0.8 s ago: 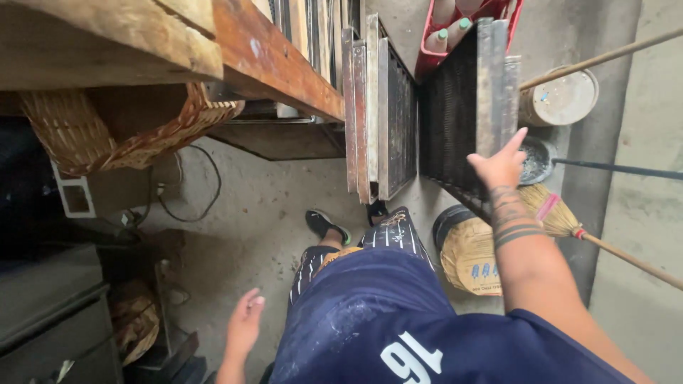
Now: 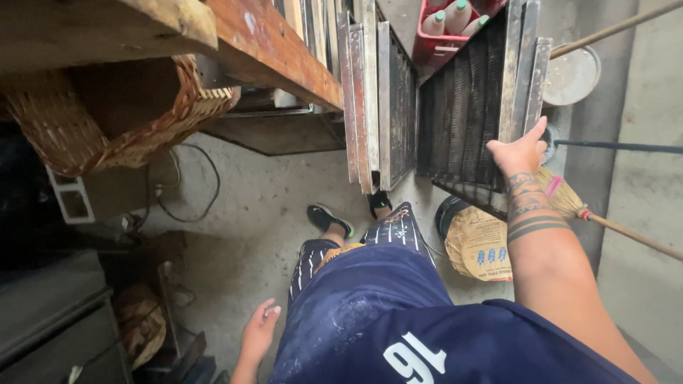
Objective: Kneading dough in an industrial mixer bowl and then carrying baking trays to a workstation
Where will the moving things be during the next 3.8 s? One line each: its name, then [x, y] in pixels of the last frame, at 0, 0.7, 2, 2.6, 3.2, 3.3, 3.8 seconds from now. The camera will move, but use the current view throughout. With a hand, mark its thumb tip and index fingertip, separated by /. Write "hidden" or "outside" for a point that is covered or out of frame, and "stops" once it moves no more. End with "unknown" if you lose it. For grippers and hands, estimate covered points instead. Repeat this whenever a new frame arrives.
stack of dark perforated baking trays: [480, 112] [458, 175] [436, 227] [403, 272] [404, 285] [408, 283] [396, 283]
left hand: [277, 310]/[274, 301] [224, 292]/[225, 286] [234, 273]/[236, 266] [306, 272]/[304, 262] [340, 294]/[347, 306] [338, 298]/[354, 311] [337, 298]/[342, 301]
right hand: [492, 146]/[548, 120] [446, 207]/[506, 197] [444, 236]/[504, 230] [423, 277]/[460, 302] [485, 285]/[474, 286] [493, 274]/[472, 271] [455, 281]/[447, 283]

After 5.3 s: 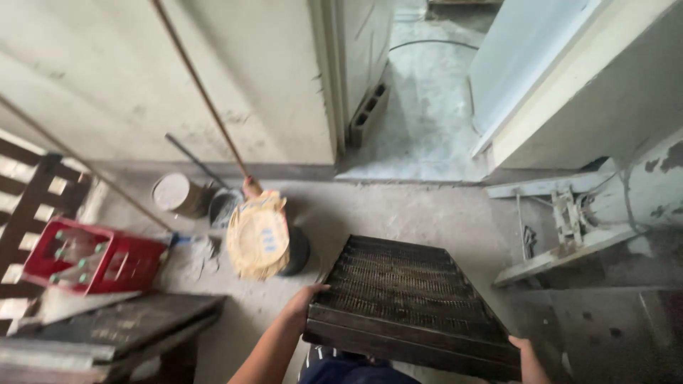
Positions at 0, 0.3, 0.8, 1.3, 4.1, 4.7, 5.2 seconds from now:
stack of dark perforated baking trays: [408, 302] [416, 209] [457, 62] outside outside outside outside
left hand: [327, 287]/[332, 293] [345, 200]/[350, 208] [392, 65]/[392, 78] outside outside outside outside

